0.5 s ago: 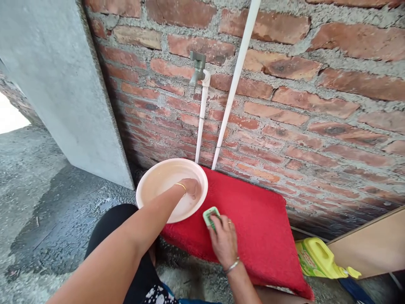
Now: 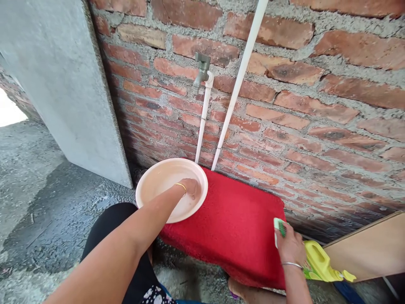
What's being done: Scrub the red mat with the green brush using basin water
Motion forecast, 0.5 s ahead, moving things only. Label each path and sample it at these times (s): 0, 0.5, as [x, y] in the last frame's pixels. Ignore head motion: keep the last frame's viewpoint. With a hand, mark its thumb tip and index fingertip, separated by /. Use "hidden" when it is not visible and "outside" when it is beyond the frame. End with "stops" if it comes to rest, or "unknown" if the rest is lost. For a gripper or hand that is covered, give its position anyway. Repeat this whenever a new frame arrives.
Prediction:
green scrub brush: [280, 231] [207, 214]
right hand: [277, 226]/[283, 224] [211, 220]/[207, 211]

